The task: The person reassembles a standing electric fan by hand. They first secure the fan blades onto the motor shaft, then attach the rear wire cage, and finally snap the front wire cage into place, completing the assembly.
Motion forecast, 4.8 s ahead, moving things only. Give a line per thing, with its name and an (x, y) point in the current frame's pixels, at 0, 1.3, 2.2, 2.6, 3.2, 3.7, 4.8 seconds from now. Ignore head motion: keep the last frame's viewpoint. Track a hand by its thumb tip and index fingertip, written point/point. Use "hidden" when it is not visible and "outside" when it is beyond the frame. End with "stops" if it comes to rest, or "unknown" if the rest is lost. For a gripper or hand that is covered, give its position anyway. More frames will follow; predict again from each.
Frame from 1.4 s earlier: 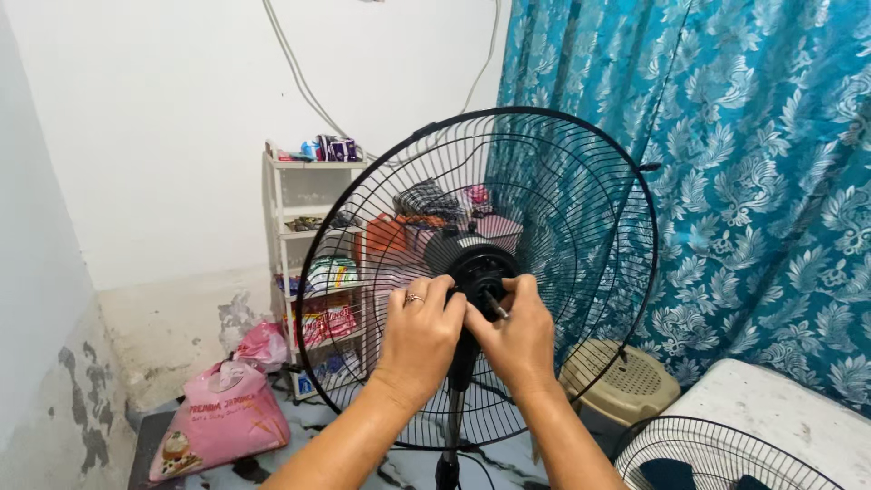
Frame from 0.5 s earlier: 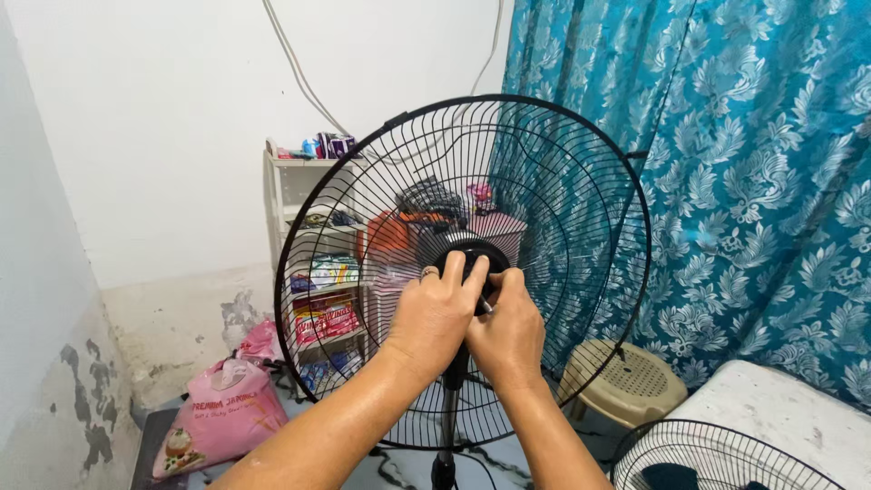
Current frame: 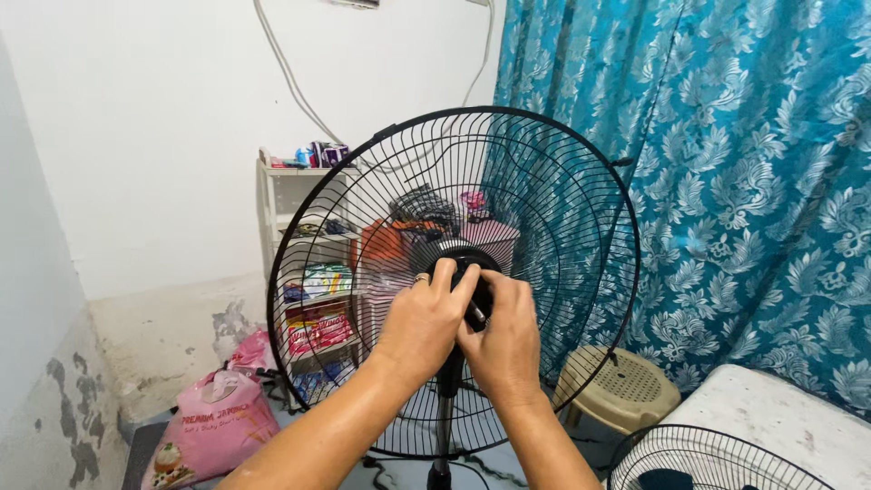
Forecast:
left hand: (450, 313)/(471, 264) (437, 314)/(448, 260) (437, 318)/(452, 251) (439, 323)/(455, 256) stops
right hand: (458, 311)/(487, 272) (458, 318)/(482, 269) (452, 290)/(496, 287) (455, 315)/(487, 278) (451, 309)/(494, 291) (461, 324)/(476, 274) (452, 303)/(488, 285)

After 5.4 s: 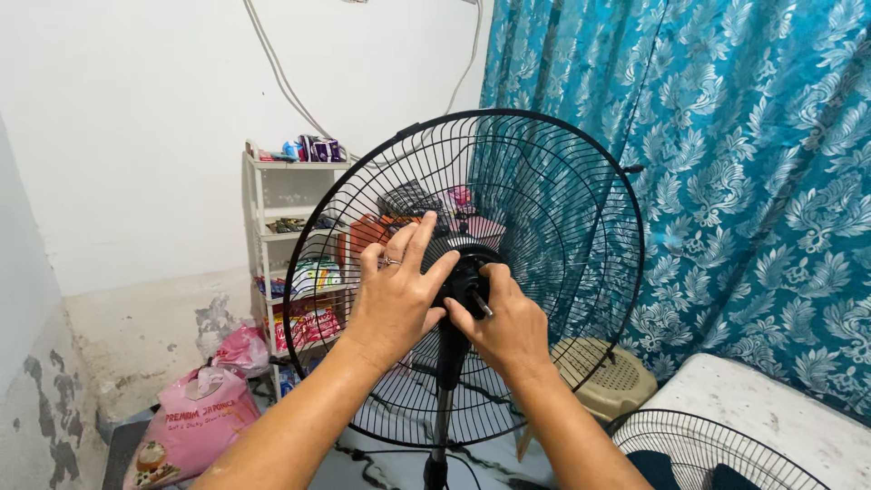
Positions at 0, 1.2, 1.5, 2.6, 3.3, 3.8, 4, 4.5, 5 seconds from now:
left hand: (441, 315)/(454, 252) (440, 311)/(450, 254) (361, 236)/(386, 188) (334, 211)/(330, 201) stops
right hand: (449, 302)/(487, 271) (463, 292)/(483, 285) (470, 294)/(480, 294) (462, 301)/(488, 276) (454, 294)/(489, 281) (452, 289)/(489, 279) stops

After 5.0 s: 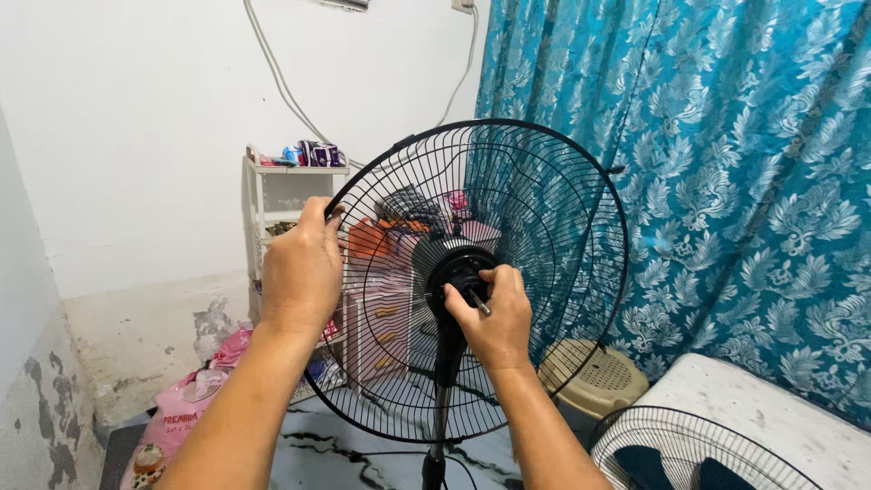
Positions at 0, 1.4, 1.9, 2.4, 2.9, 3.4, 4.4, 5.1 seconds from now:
dark teal five-blade fan propeller: (687, 478) (687, 478) (687, 478) (849, 474) outside outside (550, 401) (468, 316)
left hand: (336, 213)/(331, 208) (513, 381)/(519, 356) outside outside outside/(708, 488) outside (480, 448)/(480, 418) (448, 376)/(447, 356)
right hand: (449, 287)/(485, 278) (558, 416)/(570, 398) outside outside outside outside (537, 464)/(605, 391) (459, 362)/(557, 285)

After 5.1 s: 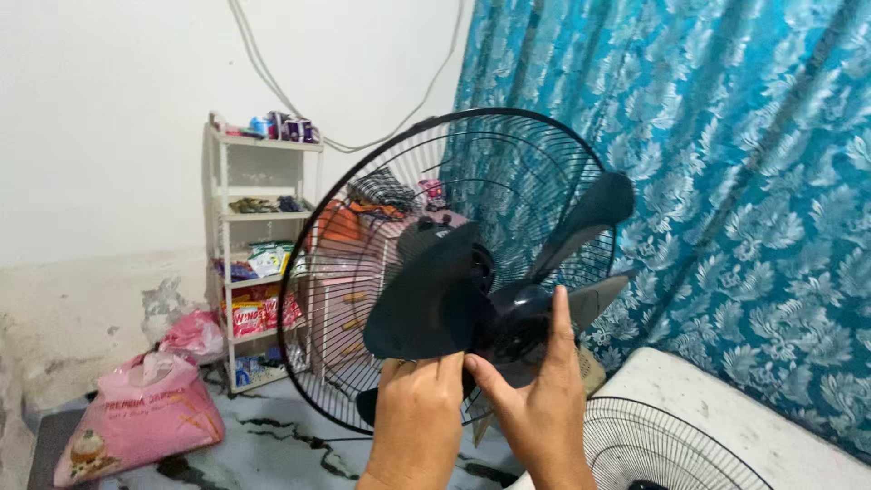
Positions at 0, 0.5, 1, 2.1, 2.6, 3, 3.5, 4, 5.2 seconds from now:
dark teal five-blade fan propeller: (517, 327) (504, 336) (504, 335) (510, 353) (512, 359) (517, 357) (510, 353) (518, 351) (491, 320)
left hand: (458, 374)/(457, 353) (454, 384)/(452, 345) (460, 380)/(453, 341) (462, 394)/(445, 352) (473, 366)/(450, 343) (473, 364)/(457, 348) (477, 371)/(456, 345) (478, 362)/(458, 342) (468, 397)/(449, 351)
right hand: (473, 361)/(569, 289) (468, 375)/(552, 308) (466, 368)/(541, 306) (485, 385)/(538, 326) (454, 409)/(467, 355) (471, 422)/(486, 365) (451, 396)/(468, 341) (451, 390)/(472, 334) (466, 345)/(507, 264)

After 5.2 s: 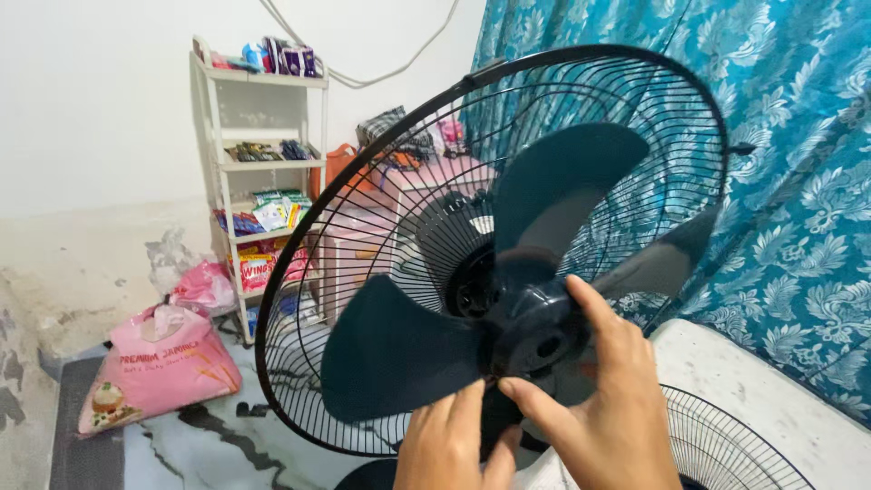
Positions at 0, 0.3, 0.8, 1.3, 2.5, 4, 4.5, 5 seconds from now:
dark teal five-blade fan propeller: (538, 336) (533, 329) (519, 307) (527, 309) (539, 310) stops
left hand: (505, 440)/(482, 376) (503, 415)/(476, 363) (482, 377)/(464, 341) (493, 398)/(484, 348) (519, 331)/(486, 287) (517, 345)/(476, 288) (515, 343)/(471, 292) (522, 345)/(477, 278)
right hand: (512, 388)/(577, 277) (505, 379)/(576, 267) (484, 356)/(552, 239) (487, 353)/(561, 237) (533, 338)/(549, 330) (539, 350)/(555, 329) (534, 339)/(548, 332) (537, 329)/(547, 325)

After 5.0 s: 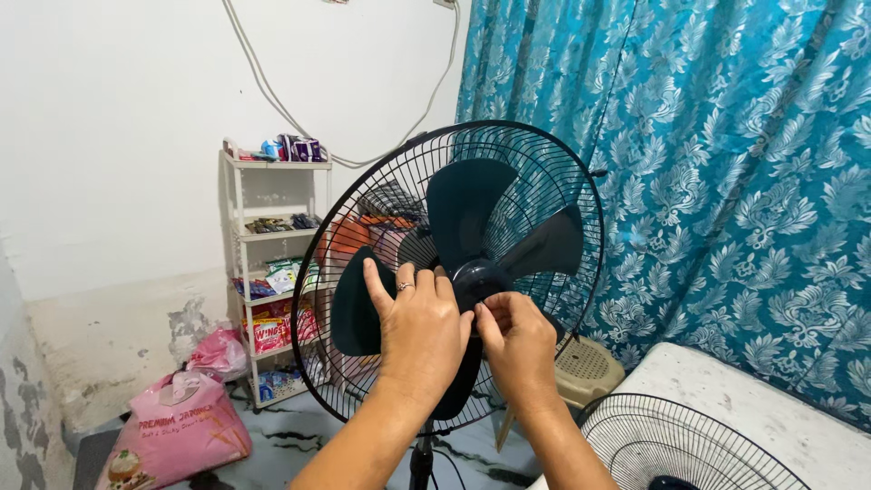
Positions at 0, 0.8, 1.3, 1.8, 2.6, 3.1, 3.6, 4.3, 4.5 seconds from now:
dark teal five-blade fan propeller: (480, 289) (474, 285) (463, 277) (467, 277) (463, 280) (462, 277) (480, 292) stops
left hand: (469, 315)/(436, 274) (462, 331)/(447, 287) (479, 330)/(462, 292) (484, 326)/(468, 301) (496, 375)/(464, 309) (456, 307)/(447, 295) (467, 308)/(481, 263) stops
right hand: (481, 307)/(488, 304) (487, 306)/(494, 301) (500, 317)/(504, 303) (490, 313)/(497, 306) stops

